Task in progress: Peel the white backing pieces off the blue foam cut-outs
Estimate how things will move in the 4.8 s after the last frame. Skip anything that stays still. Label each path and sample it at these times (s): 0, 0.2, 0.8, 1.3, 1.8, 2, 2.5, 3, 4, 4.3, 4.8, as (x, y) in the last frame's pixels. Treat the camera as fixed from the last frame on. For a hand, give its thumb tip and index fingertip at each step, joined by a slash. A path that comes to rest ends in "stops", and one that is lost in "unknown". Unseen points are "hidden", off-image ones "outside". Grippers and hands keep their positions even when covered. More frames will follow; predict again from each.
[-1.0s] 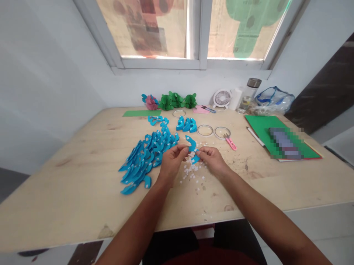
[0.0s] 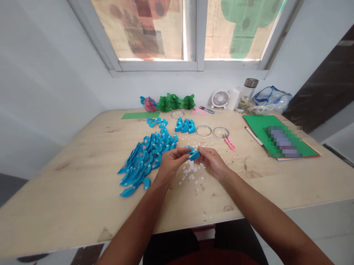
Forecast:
right hand: (199, 149)/(197, 159) (200, 148)/(198, 159) (197, 152)/(196, 159) (194, 158)/(193, 159) (194, 160)/(195, 162) (195, 160)/(196, 163) (195, 161)/(195, 163) (196, 160)/(193, 161) (193, 158)/(190, 158) stops

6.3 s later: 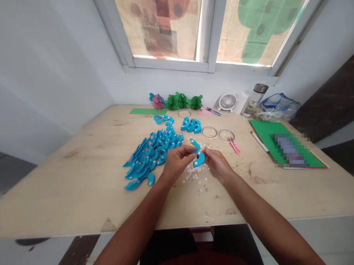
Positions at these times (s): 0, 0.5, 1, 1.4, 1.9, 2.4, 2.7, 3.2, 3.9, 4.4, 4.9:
left hand: (199, 156)/(197, 151) (199, 157)/(199, 150) (196, 153)/(195, 156) (193, 149)/(190, 146) (199, 158)/(201, 154) (198, 156)/(201, 154) (199, 157)/(201, 153) (197, 153)/(198, 159) (195, 152)/(196, 151) (196, 154)/(198, 143) (196, 154)/(195, 154)
right hand: (206, 148)/(201, 158) (200, 155)/(200, 159) (200, 154)/(199, 160) (200, 154)/(202, 160) (204, 150)/(203, 158) (203, 152)/(202, 158) (202, 153)/(202, 158) (199, 156)/(204, 159) (199, 159)/(202, 162) (200, 156)/(202, 159) (202, 154)/(202, 155)

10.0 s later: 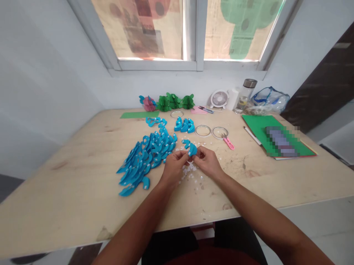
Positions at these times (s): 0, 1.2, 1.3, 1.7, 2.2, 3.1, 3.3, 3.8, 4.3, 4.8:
right hand: (193, 157)/(196, 160) (197, 152)/(197, 156) (197, 153)/(197, 155) (197, 154)/(195, 155) (195, 155)/(191, 156) (195, 154)/(191, 155) (195, 155)/(191, 154) (197, 154)/(193, 156) (198, 153)/(198, 155) (195, 155)/(195, 158)

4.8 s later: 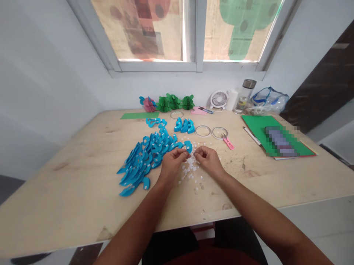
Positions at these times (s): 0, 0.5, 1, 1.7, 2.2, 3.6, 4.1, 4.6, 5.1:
blue curved double foam cut-out: (186, 146) (187, 145) (190, 147) (190, 146) (191, 147) (196, 147) (191, 146) (191, 148) (189, 154)
left hand: (189, 153)/(190, 154) (190, 154)/(190, 156) (192, 158)/(194, 160) (192, 158)/(193, 159) (189, 159)/(192, 159) (192, 159)/(193, 160) (193, 159)/(193, 163) (194, 160)/(195, 165) (190, 152)/(189, 154)
right hand: (195, 155)/(195, 158) (198, 147)/(195, 152) (198, 146)/(197, 156) (196, 151)/(196, 154) (195, 150)/(194, 153) (194, 152)/(194, 152) (195, 151)/(195, 152) (195, 151)/(195, 153) (192, 156)/(194, 159)

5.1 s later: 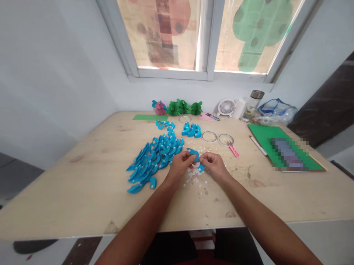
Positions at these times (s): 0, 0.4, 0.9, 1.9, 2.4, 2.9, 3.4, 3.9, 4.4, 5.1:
blue curved foam cut-out: hidden hidden hidden (160, 150) (191, 153) (194, 150) stops
left hand: (197, 156)/(196, 158) (196, 155)/(194, 160) (190, 150)/(192, 156) (160, 151)/(161, 150) (191, 158)/(194, 150) (197, 158)/(195, 145) (197, 156)/(195, 149) (194, 154)/(191, 152) (196, 155)/(194, 154) (195, 155)/(192, 151)

